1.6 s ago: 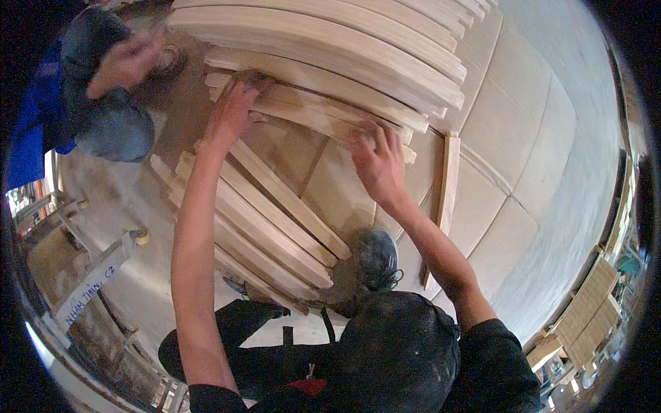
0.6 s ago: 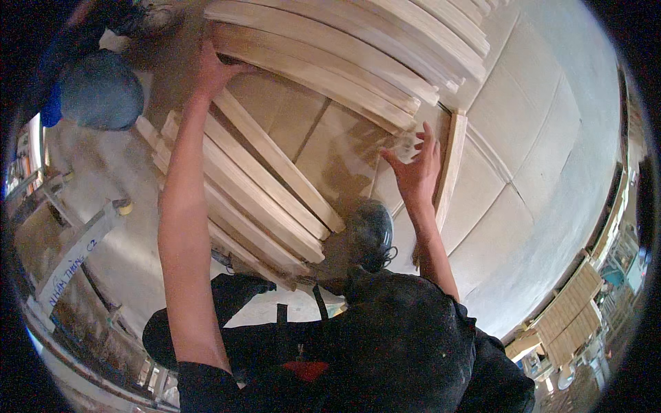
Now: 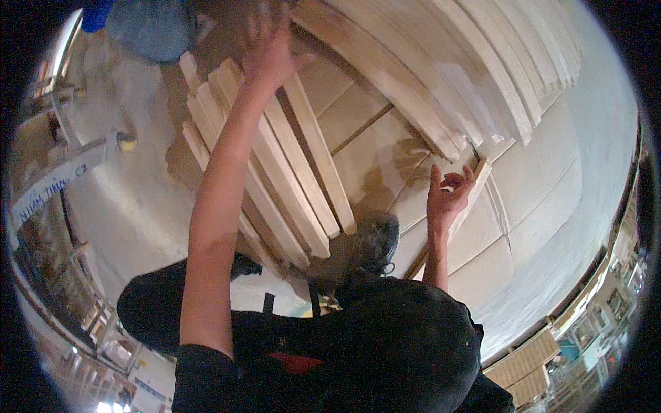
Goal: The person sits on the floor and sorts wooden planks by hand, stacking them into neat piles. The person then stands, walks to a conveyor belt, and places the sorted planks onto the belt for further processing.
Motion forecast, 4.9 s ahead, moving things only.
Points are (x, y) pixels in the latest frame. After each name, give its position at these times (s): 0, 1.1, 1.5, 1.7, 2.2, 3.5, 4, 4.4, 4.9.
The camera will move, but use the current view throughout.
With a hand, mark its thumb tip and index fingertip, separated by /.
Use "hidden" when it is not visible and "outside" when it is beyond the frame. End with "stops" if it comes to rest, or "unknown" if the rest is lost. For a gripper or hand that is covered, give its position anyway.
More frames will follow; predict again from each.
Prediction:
curved wooden plank: (318, 152) (290, 145) (390, 85) (425, 58) (411, 54) hidden hidden hidden hidden
curved wooden plank: (295, 159) (266, 150) (278, 153) (328, 122) (386, 75) (363, 93) (389, 84) (381, 77) (381, 77)
curved wooden plank: (458, 219) (458, 219) (458, 219) (458, 219) (458, 219) (458, 219) (458, 219) (438, 217) (351, 168)
left hand: (306, 42)/(276, 1) (271, 141)/(226, 115) (288, 114)/(264, 97) (326, 60)/(307, 56) (354, 33)/(322, 31) outside outside (203, 82)/(176, 87) (285, 82)/(246, 70)
right hand: (432, 168)/(460, 162) (293, 183)/(307, 164) (393, 134)/(400, 101) (420, 88)/(428, 61) (420, 127)/(432, 104) (399, 175)/(460, 154) (453, 150)/(475, 154) (424, 228)/(438, 226) (346, 181)/(361, 163)

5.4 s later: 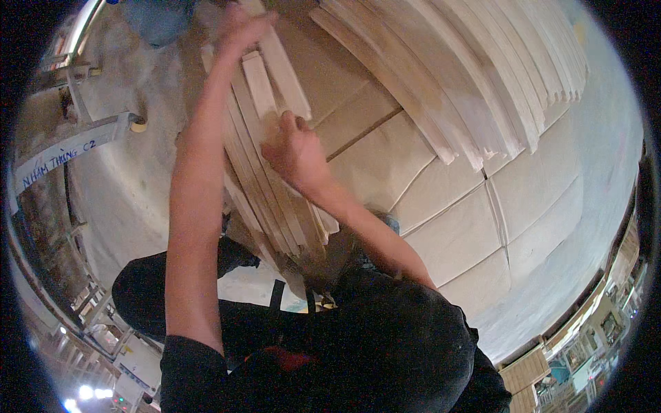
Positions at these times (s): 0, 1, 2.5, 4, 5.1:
bundle of wooden planks: hidden (275, 155) (376, 134) (421, 73) hidden
left hand: (272, 23)/(258, 21) (252, 156)/(254, 154) (294, 92)/(340, 62) outside (254, 148)/(214, 159)
right hand: (268, 148)/(285, 124) (268, 155)/(295, 141) (386, 138)/(398, 121) (494, 144)/(473, 145) (271, 206)/(300, 163)

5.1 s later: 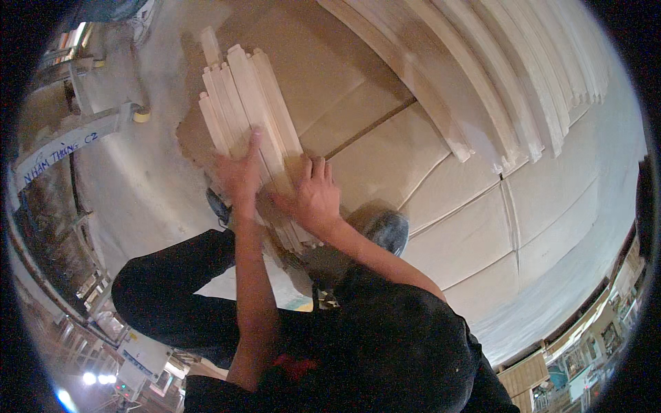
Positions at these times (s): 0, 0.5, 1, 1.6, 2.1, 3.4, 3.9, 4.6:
bundle of wooden planks: (258, 145) (256, 146) (255, 142) (258, 147) (238, 139) (398, 70) hidden hidden
bundle of wooden planks: hidden hidden (284, 135) (284, 135) (284, 135) (286, 144) (400, 47) (418, 61)
left hand: (260, 133)/(219, 143) (252, 137)/(213, 139) (275, 125)/(216, 127) (269, 129)/(215, 126) (221, 88)/(208, 77) (234, 125)/(227, 117) outside/(359, 13) (348, 10)/(319, 4)
right hand: (275, 196)/(309, 151) (268, 188)/(298, 142) (277, 180)/(282, 162) (279, 198)/(279, 166) (305, 232)/(310, 164) (295, 197)/(318, 155) (443, 174)/(474, 136) (318, 176)/(336, 166)

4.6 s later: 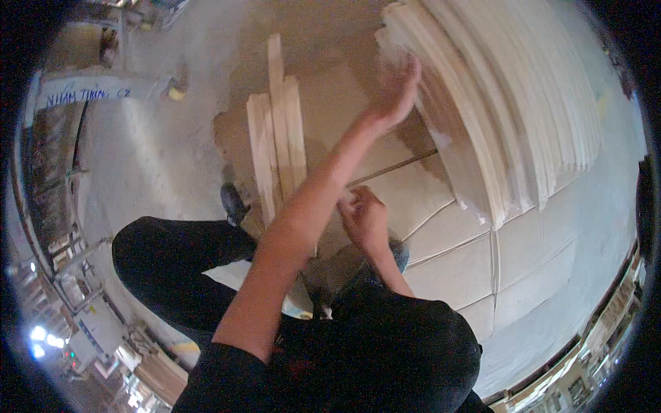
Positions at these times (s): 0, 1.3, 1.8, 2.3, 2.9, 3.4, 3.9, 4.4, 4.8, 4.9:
curved wooden plank: (295, 145) (485, 82) hidden hidden hidden hidden hidden hidden hidden hidden
pair of wooden planks: (264, 165) (275, 170) (270, 169) (251, 188) (447, 69) (454, 81) (454, 81) hidden hidden hidden
curved wooden plank: (280, 119) (280, 119) (280, 119) (305, 140) (477, 75) (477, 75) (477, 75) hidden hidden hidden
left hand: (403, 64)/(376, 49) (269, 149)/(266, 147) (272, 149)/(266, 146) (244, 171)/(247, 160) (472, 58)/(428, 55) (443, 51)/(398, 40) (471, 80)/(424, 67) (266, 244)/(285, 213) (78, 229)/(87, 208) (71, 220)/(80, 203)
right hand: (342, 198)/(357, 192) (498, 114)/(506, 105) (281, 140)/(299, 126) (306, 154)/(317, 138) (482, 172)/(507, 154) (487, 161)/(512, 131) (498, 172)/(527, 156) (536, 337)/(514, 327) outside outside

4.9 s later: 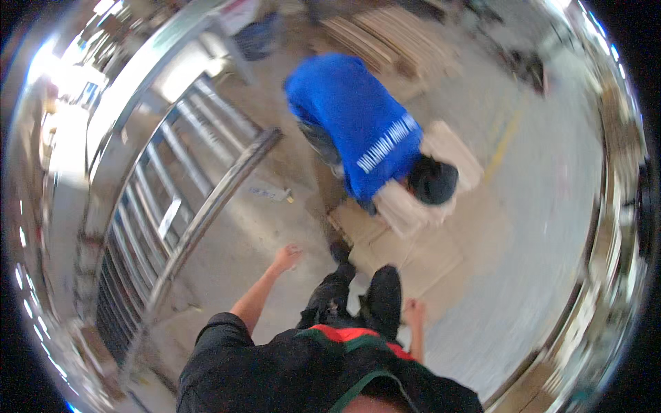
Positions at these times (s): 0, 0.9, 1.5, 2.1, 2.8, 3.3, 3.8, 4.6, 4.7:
white paper slip: (168, 218) (168, 218) (177, 210) (183, 211) (214, 213) (226, 206) (321, 291) (422, 258) (421, 252)
left hand: (300, 257)/(300, 251) (195, 261)/(194, 259) (180, 217)/(174, 202) (189, 217)/(183, 208) (220, 222)/(217, 204) (230, 218)/(229, 200) (307, 288)/(324, 272) (305, 289)/(304, 276) (307, 291)/(305, 277)
right hand: (409, 300)/(410, 304) (331, 321)/(339, 321) (310, 329)/(315, 333) (313, 323)/(317, 328) (311, 342)/(309, 345) (300, 338)/(299, 340) (331, 307)/(326, 300) (421, 263)/(421, 262) (420, 258)/(420, 257)

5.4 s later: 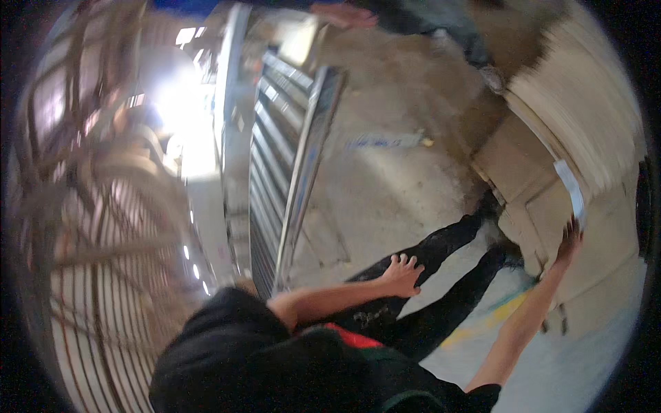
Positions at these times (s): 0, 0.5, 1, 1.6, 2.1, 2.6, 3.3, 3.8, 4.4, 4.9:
white paper slip: (570, 189) (566, 180) (567, 175) (565, 179) (578, 197) (575, 188) (575, 198) (574, 184) (571, 164) (575, 161)
curved wooden plank: hidden hidden (545, 124) (545, 124) (545, 124) (545, 124) (545, 124) (546, 137) (537, 131) (541, 123)
left hand: (416, 293)/(418, 270) (423, 301)/(425, 279) (419, 303)/(419, 283) (423, 298)/(421, 278) (434, 297)/(433, 276) (428, 291)/(427, 271) (490, 197)/(494, 175) (552, 144)/(557, 140) (550, 140)/(550, 139) (550, 136)/(556, 128)
right hand: (574, 219)/(573, 212) (576, 211)/(575, 206) (585, 195)/(585, 195) (577, 172)/(576, 178) (595, 194)/(591, 187) (588, 191)/(592, 191) (586, 202)/(592, 197) unknown

